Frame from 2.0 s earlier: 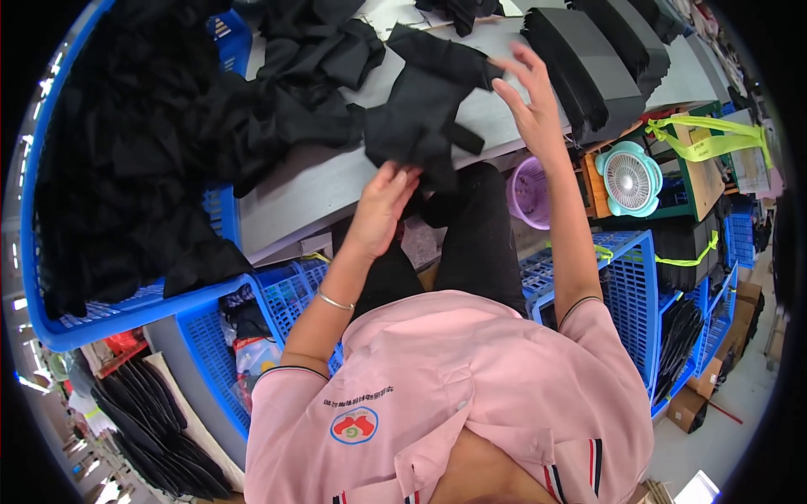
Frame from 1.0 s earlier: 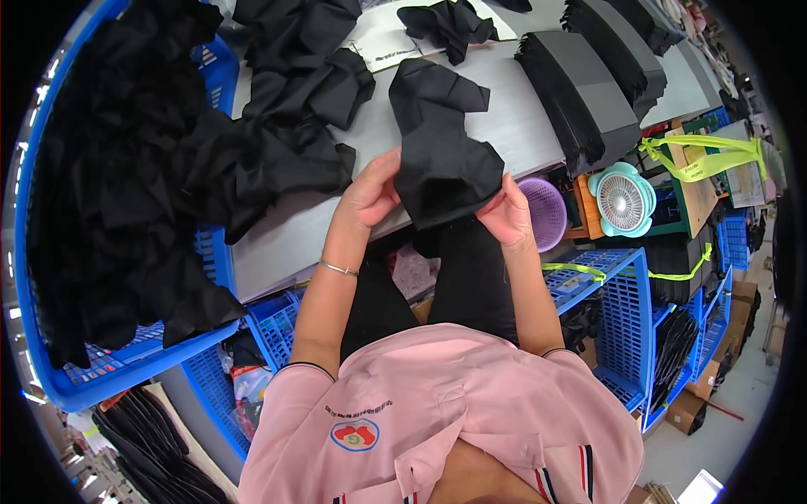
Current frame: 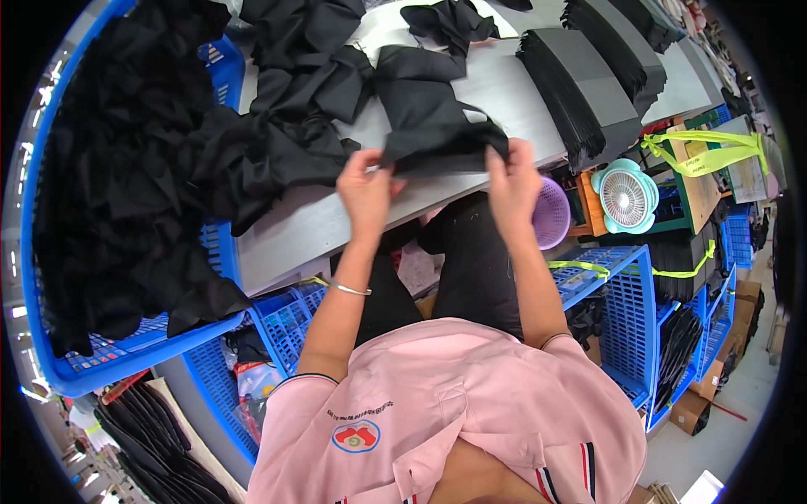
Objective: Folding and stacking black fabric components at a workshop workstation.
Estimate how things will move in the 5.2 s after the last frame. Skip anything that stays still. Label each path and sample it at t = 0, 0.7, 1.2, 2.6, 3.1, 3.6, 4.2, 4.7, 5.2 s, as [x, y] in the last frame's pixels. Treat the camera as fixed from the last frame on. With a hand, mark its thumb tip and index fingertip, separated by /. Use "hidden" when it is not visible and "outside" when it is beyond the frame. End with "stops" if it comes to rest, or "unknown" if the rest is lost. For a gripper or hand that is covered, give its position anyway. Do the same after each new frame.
black fabric cover with strap loop: [431, 116] [408, 114] [420, 130] [420, 130] [420, 130] [420, 109] [443, 128] [469, 173] [487, 176]
dark gray stiff insert panel: [584, 78] [585, 78] [573, 104] [399, 252] [438, 243] [459, 218] hidden hidden hidden
left hand: [392, 166]/[389, 156] [419, 128]/[403, 117] [465, 205]/[471, 195] [422, 289]/[429, 231] [442, 253]/[442, 222] [395, 165]/[393, 145] [446, 215]/[469, 204] [447, 269]/[449, 223] [459, 259]/[470, 216]
right hand: [487, 152]/[497, 149] [568, 109]/[588, 94] [568, 150]/[571, 145] [464, 319]/[461, 312] [473, 286]/[466, 268] [484, 245]/[479, 226] [459, 224]/[467, 196] [484, 198]/[474, 179] [508, 189]/[489, 177]

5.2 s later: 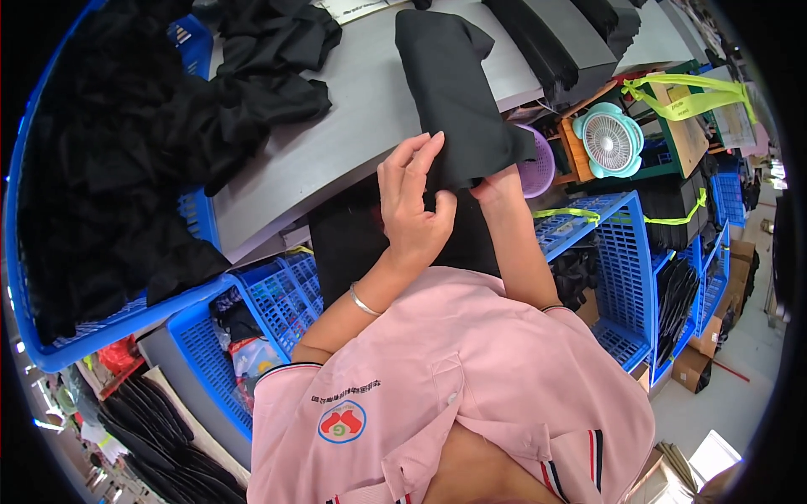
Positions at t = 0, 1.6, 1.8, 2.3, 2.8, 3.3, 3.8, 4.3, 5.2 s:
black fabric cover with strap loop: [454, 101] [422, 93] [435, 89] [430, 83] [407, 146] [428, 181] [428, 196] [412, 185] [418, 172]
left hand: [435, 188]/[439, 137] [379, 179]/[371, 149] [401, 175]/[409, 160] [430, 171]/[434, 163] [382, 163]/[401, 157] [396, 184]/[412, 180] [390, 192]/[399, 177] [409, 189]/[409, 180] [398, 187]/[400, 178]
right hand: [480, 117]/[460, 109] [414, 153]/[413, 134] [417, 165]/[416, 154] [415, 148]/[414, 137] [419, 221]/[407, 205] [465, 164]/[459, 160] [458, 185]/[452, 171] [434, 174]/[433, 159] [473, 107]/[471, 114]

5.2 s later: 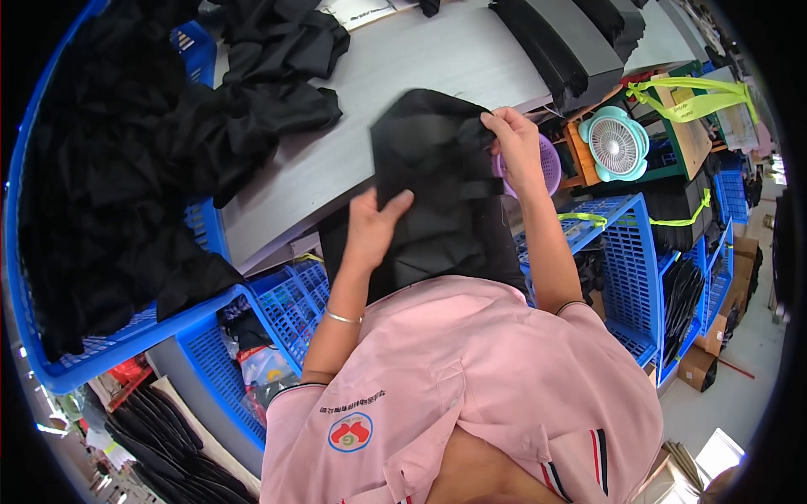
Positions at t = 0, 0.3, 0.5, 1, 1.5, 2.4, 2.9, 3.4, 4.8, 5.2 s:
black fabric cover with strap loop: [431, 183] [427, 195] [424, 198] [378, 148] [394, 156] [567, 232] hidden hidden hidden hidden
black fabric cover with strap loop: [290, 48] [290, 48] [290, 48] [290, 48] [290, 48] [290, 48] [290, 48] [290, 48] [518, 159] [433, 155]
left hand: [411, 198]/[412, 187] [404, 196]/[407, 183] [411, 198]/[410, 185] [354, 143]/[329, 132] [408, 162]/[418, 129] [490, 222]/[497, 199] [388, 187]/[390, 176] [340, 141]/[331, 123] [506, 243]/[512, 233] [400, 130]/[413, 127]
right hand: [484, 115]/[482, 122] [469, 179]/[456, 173] [456, 190]/[448, 184] [469, 134]/[459, 136] [439, 160]/[429, 165] [561, 278]/[565, 273] [562, 297]/[567, 299] [349, 84]/[362, 79] [465, 126]/[465, 99] [389, 163]/[379, 151]

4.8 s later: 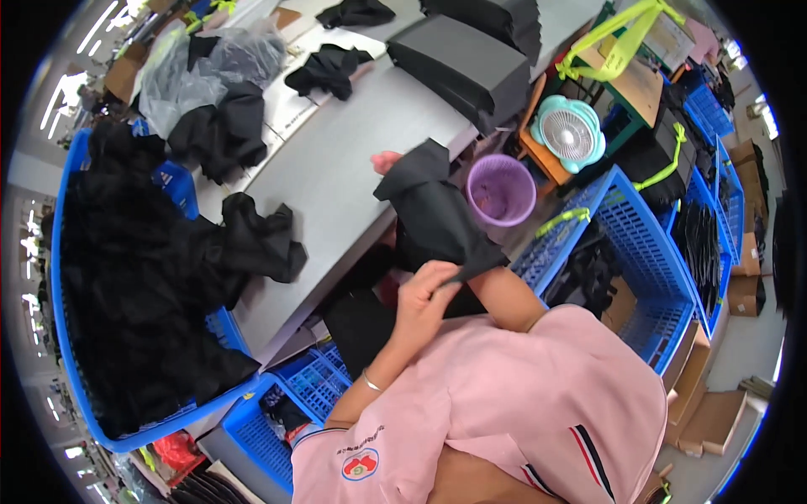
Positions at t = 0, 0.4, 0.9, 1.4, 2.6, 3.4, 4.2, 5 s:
black fabric cover with strap loop: [435, 212] [379, 229] [265, 218] [373, 288] [381, 279] [338, 291] [359, 278] [319, 232]
left hand: [460, 284]/[463, 274] [341, 222]/[352, 214] [223, 204]/[224, 199] [339, 269]/[340, 266] [382, 294]/[374, 273] [371, 286]/[363, 262] [387, 288]/[379, 263] [317, 273]/[325, 250]
right hand: [397, 195]/[389, 172] [350, 247]/[341, 238] [429, 289]/[433, 267] [403, 243]/[402, 226] [387, 320]/[383, 315] [392, 230]/[393, 239] [411, 229]/[409, 227] [384, 168]/[384, 170]

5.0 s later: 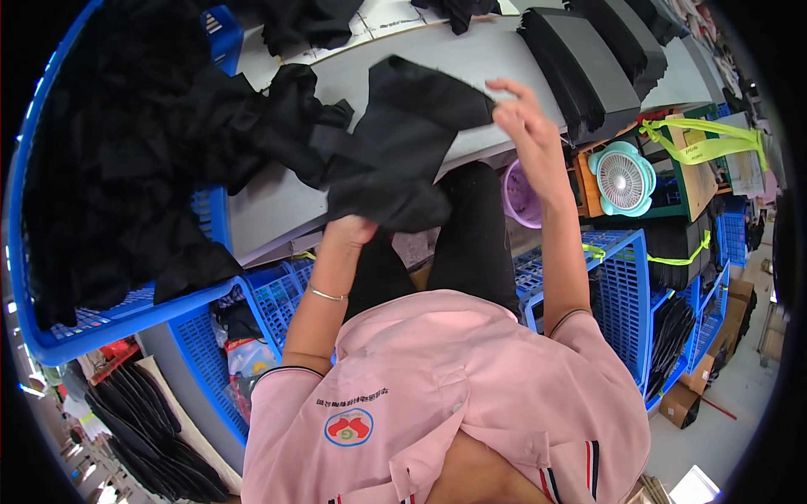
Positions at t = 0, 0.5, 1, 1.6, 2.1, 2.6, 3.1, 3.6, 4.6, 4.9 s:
black fabric cover with strap loop: [397, 145] [427, 125] [440, 107] [426, 85] [421, 78] [434, 83] [408, 90] stops
dark gray stiff insert panel: [588, 60] [588, 60] [588, 60] [588, 60] [588, 60] [588, 60] [592, 63] [590, 58] [475, 201] [448, 203]
left hand: [355, 186]/[375, 165] [361, 134]/[367, 126] [396, 122]/[412, 112] [397, 123]/[390, 116] [379, 127]/[364, 103] [426, 86]/[415, 86] [407, 102]/[385, 77] [473, 197]/[473, 185] [490, 224]/[511, 198] [472, 213]/[478, 197]
right hand: [497, 117]/[491, 119] [491, 172]/[479, 164] [513, 128]/[476, 122] [495, 122]/[497, 126] [472, 130]/[479, 139] [485, 126]/[499, 146] [599, 90]/[607, 83] [600, 85]/[605, 82] [510, 268]/[509, 266] [481, 254]/[494, 226]

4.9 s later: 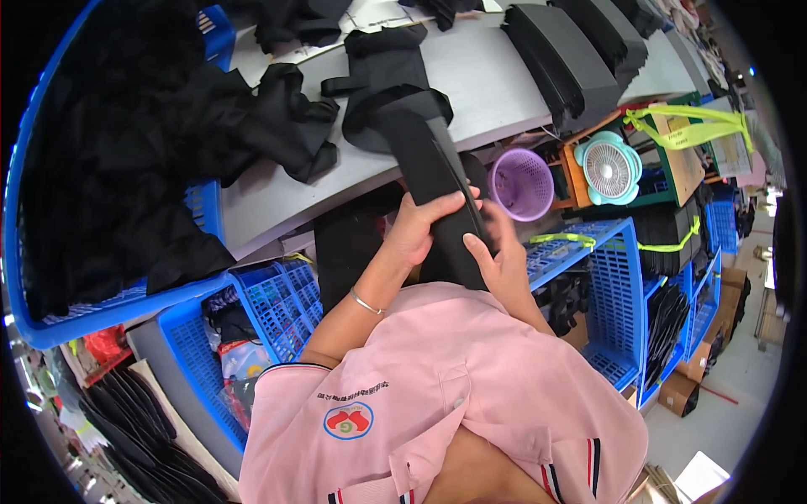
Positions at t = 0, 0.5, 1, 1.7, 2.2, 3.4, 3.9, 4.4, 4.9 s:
black fabric cover with strap loop: [388, 78] [395, 71] [429, 79] [466, 111] [460, 122] [445, 94] [434, 104] [427, 107] [400, 99]
dark gray stiff insert panel: [435, 189] [444, 184] [454, 188] [470, 195] [471, 198] hidden hidden hidden hidden
left hand: [460, 195]/[464, 182] [372, 129]/[371, 112] [449, 178]/[468, 168] [438, 180]/[443, 128] [450, 196]/[458, 146] [432, 191]/[441, 186] [398, 166]/[406, 171] [388, 156]/[377, 158] [452, 146]/[460, 142]
right hand: [470, 236]/[482, 210] [461, 204]/[460, 180] [434, 163]/[440, 157] [488, 143]/[466, 129] [490, 150]/[460, 141] [411, 175]/[412, 152] [410, 158]/[410, 151] [400, 167]/[403, 156] [388, 175]/[383, 151]

